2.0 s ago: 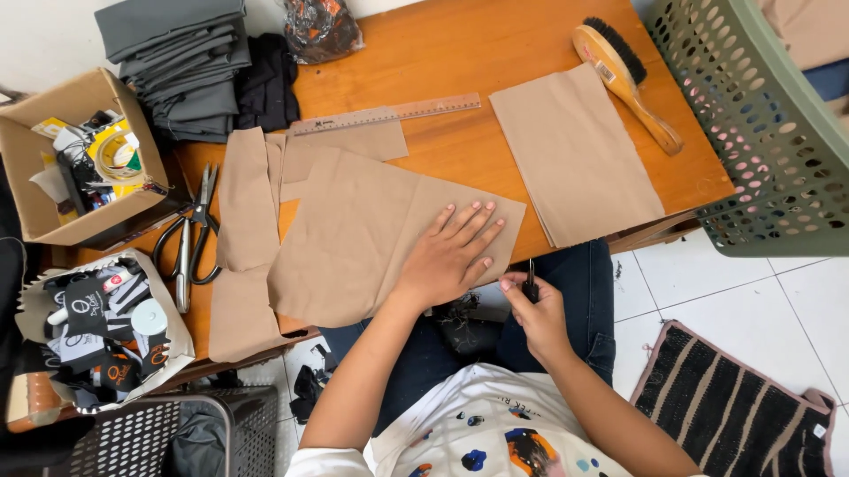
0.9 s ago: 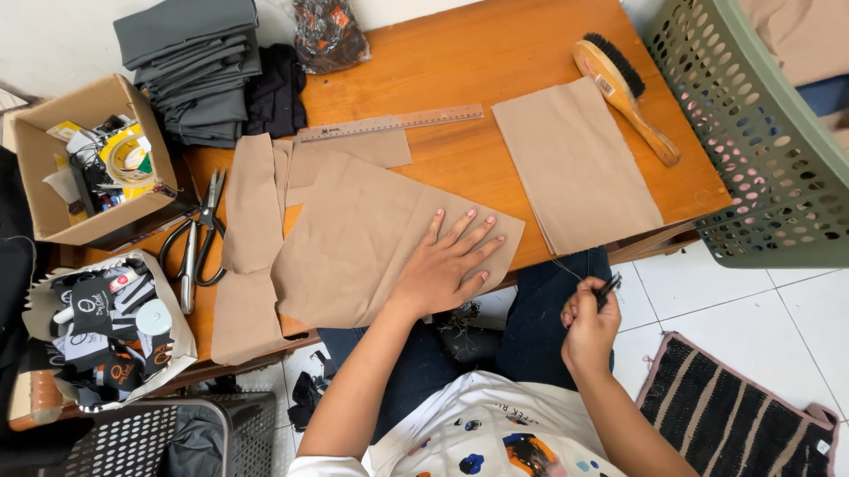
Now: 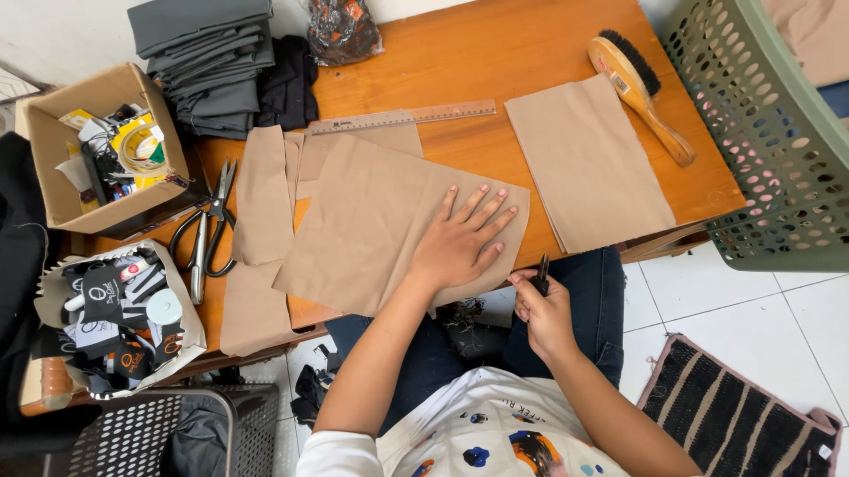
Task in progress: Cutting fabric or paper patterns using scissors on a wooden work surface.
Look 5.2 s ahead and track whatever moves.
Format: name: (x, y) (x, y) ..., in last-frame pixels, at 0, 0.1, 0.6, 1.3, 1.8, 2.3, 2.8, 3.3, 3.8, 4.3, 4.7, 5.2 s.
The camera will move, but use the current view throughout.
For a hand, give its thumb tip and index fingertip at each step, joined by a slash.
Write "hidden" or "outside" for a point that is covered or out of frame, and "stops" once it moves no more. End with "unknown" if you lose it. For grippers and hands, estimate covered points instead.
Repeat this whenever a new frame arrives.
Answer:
tan fabric piece: (401, 228) (402, 228) (403, 229) (399, 228) (403, 230) (403, 228) (402, 228) (400, 227) (407, 221) (414, 213) (419, 219) (412, 229)
small black thread snips: (541, 278) (542, 278) (537, 293) (616, 295) (527, 287) (535, 285) (533, 289) (586, 295) (564, 306) (536, 298) (547, 300) (479, 299)
left hand: (504, 245)/(514, 211) (504, 244)/(515, 211) (504, 246)/(515, 213) (502, 246)/(512, 213) (504, 246)/(515, 212) (502, 245)/(514, 211) (501, 247)/(514, 212) (501, 246)/(512, 212) (504, 217)/(512, 183) (508, 199)/(515, 164) (442, 228)/(435, 215) (356, 307)/(354, 281)
right hand: (513, 277)/(513, 276) (513, 276)/(513, 275) (513, 278)/(523, 269) (607, 274)/(608, 275) (495, 283)/(500, 277) (509, 283)/(508, 281) (504, 288)/(506, 285) (561, 291)/(562, 291) (537, 303)/(537, 298) (506, 296)/(507, 297) (520, 299)/(520, 299) (482, 283)/(454, 269)

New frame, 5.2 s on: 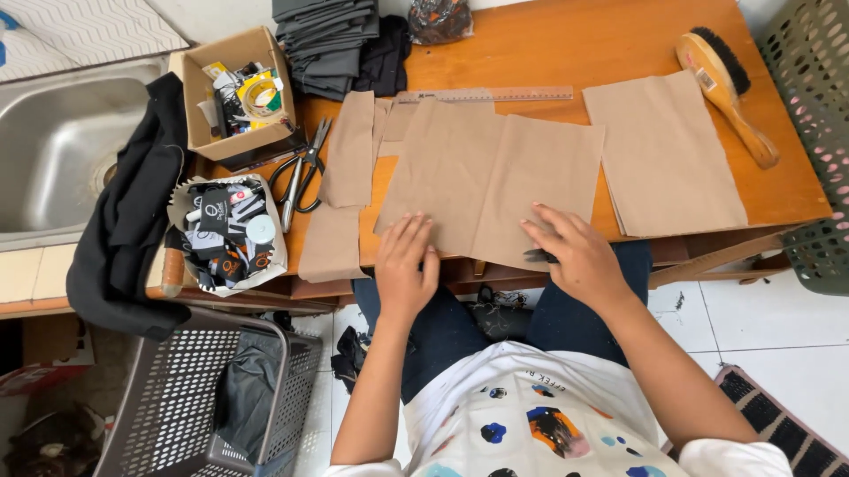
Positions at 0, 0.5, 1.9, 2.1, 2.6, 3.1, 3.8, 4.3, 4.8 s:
small black thread snips: (541, 256) (548, 278) (530, 158) (525, 162) (541, 175) (532, 169) (497, 197) (565, 269) (514, 125)
left hand: (428, 244)/(431, 220) (443, 260)/(465, 227) (443, 261)/(466, 229) (442, 261)/(465, 228) (442, 261)/(465, 227) (442, 261)/(465, 227) (442, 261)/(465, 226) (450, 260)/(464, 232) (469, 253)/(472, 260)
right hand: (546, 242)/(522, 224) (553, 259)/(545, 257) (514, 170)/(517, 157) (517, 169)/(519, 165) (535, 180)/(534, 178) (522, 174)/(521, 168) (492, 203)/(489, 196) (536, 266)/(535, 277) (506, 139)/(515, 121)

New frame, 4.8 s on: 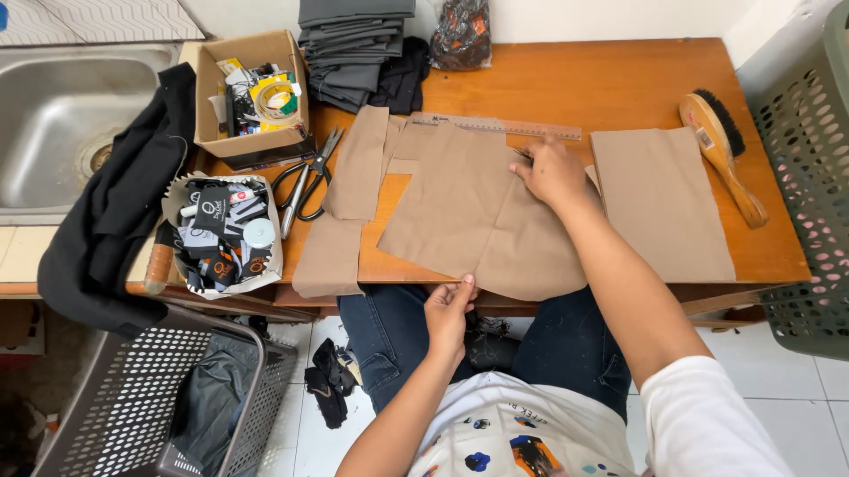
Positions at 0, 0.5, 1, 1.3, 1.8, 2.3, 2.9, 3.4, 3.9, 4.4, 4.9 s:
tan fabric piece: (494, 212) (499, 332) (520, 367) (539, 347) (532, 284) (507, 236) (541, 221) (540, 254) (512, 280) (508, 282) (501, 204)
small black thread snips: (525, 158) (622, 285) (649, 308) (665, 321) (672, 260) (648, 219) (660, 226) (669, 232) (657, 266) (651, 250) (641, 230)
left hand: (470, 278)/(471, 285) (433, 319)/(433, 313) (448, 318)/(453, 322) (453, 324)/(456, 335) (408, 270)/(416, 271) (413, 231)/(392, 226) (411, 248)/(368, 192) (428, 230)/(437, 216) (408, 252)/(423, 257) (425, 251)/(422, 248) (420, 246)/(419, 234)
right hand: (516, 170)/(526, 154) (598, 305)/(578, 282) (566, 382)/(566, 380) (633, 318)/(649, 313) (630, 265)/(644, 280) (613, 208)/(618, 213) (643, 255)/(652, 289) (629, 222)/(635, 214) (627, 276)/(615, 266) (600, 260)/(603, 256) (598, 219)/(599, 222)

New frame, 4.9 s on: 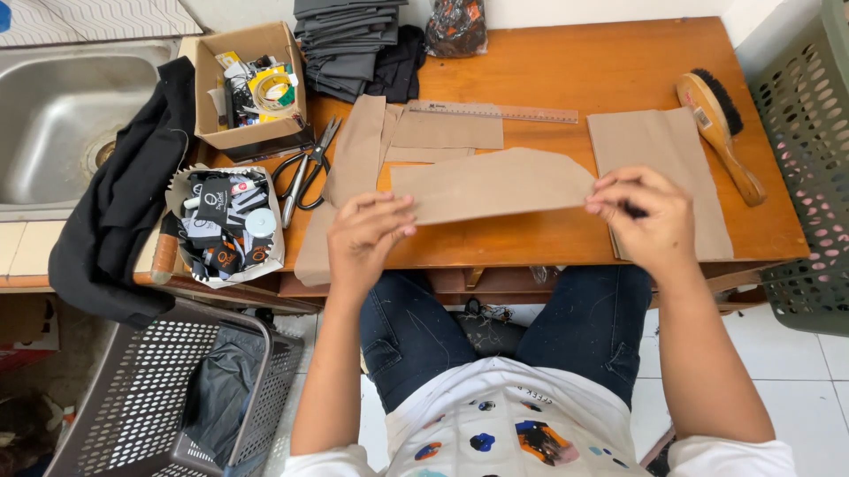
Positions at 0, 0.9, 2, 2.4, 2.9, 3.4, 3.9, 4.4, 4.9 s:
tan fabric piece: (494, 186) (497, 234) (496, 230) (496, 235) (499, 240) (499, 243) (479, 220) (468, 216) (467, 218)
small black thread snips: (633, 208) (538, 290) (545, 292) (545, 292) (556, 298) (555, 300) (534, 270) (537, 250) (581, 254)
left hand: (415, 229)/(415, 218) (471, 269)/(472, 274) (451, 287)/(436, 273) (443, 286)/(430, 278) (445, 282)/(433, 301) (446, 292)/(440, 286) (415, 243)/(412, 249) (434, 220)/(429, 196) (463, 233)/(447, 189)
right hand: (591, 199)/(591, 202) (549, 272)/(531, 270) (545, 273)/(543, 274) (545, 276)/(541, 280) (555, 277)/(551, 279) (554, 279)/(551, 280) (528, 250)/(529, 253) (529, 237)/(532, 229) (568, 245)/(577, 228)

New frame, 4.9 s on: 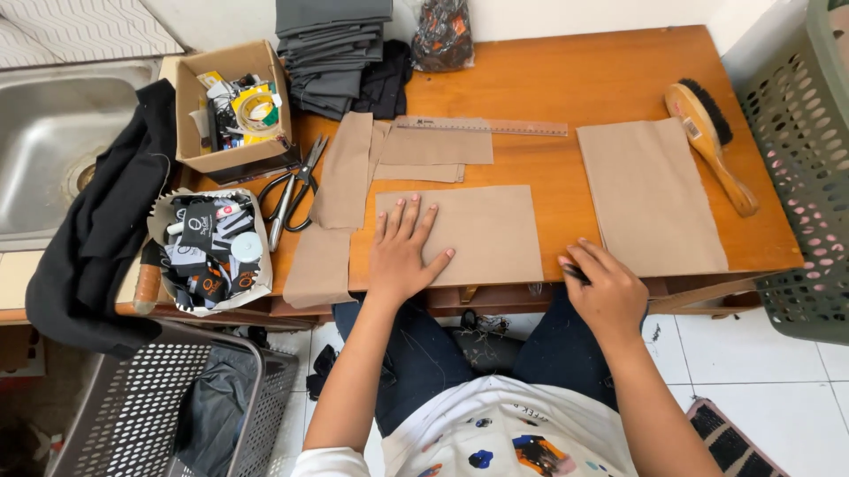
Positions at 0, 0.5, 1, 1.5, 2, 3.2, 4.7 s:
tan fabric piece: (650, 197) (650, 197) (650, 197) (650, 201) (700, 182) (531, 344) (550, 364)
small black thread snips: (574, 272) (615, 287) (611, 287) (659, 266) (804, 268) (625, 367) (645, 390)
left hand: (454, 252)/(436, 208) (523, 297)/(509, 242) (546, 325)/(551, 304) (494, 346)/(493, 331) (491, 345)/(494, 333) (501, 359)/(499, 346) (510, 358)/(510, 318)
right hand: (561, 262)/(570, 245) (593, 280)/(613, 254) (622, 284)/(608, 260) (623, 260)/(637, 245) (787, 215)/(778, 222) (585, 355)/(606, 380) (597, 387)/(600, 357)

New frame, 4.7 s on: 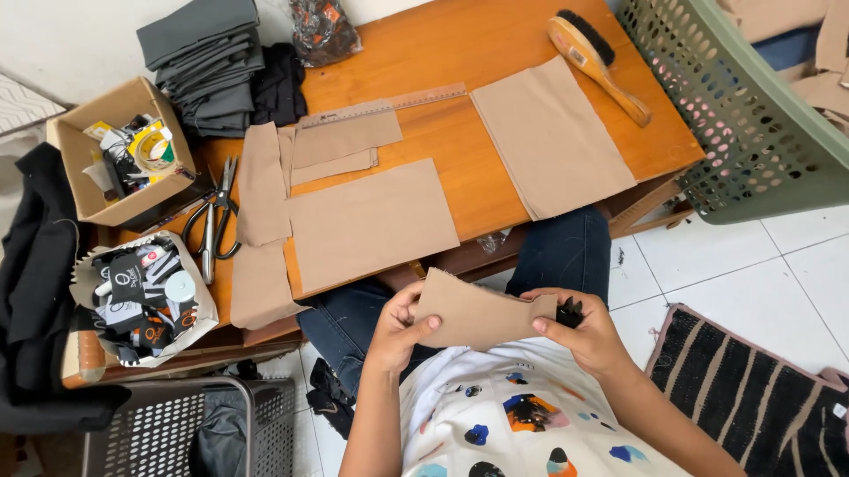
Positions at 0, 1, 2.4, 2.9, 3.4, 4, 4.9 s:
tan fabric piece: (480, 314) (460, 318) (468, 306) (451, 308) (442, 327) (424, 330) (432, 325)
small black thread snips: (569, 313) (554, 322) (540, 306) (516, 336) (517, 328) (505, 342) (505, 335)
left hand: (445, 319)/(439, 283) (399, 301)/(409, 301) (461, 328)/(442, 320) (481, 350)/(468, 343) (471, 343)/(472, 341) (452, 342)/(459, 336) (462, 346)/(469, 340)
right hand: (528, 322)/(525, 295) (512, 336)/(524, 335) (492, 315)/(506, 306) (480, 338)/(474, 335) (480, 342)/(486, 338) (470, 339)/(467, 331) (476, 334)/(478, 341)

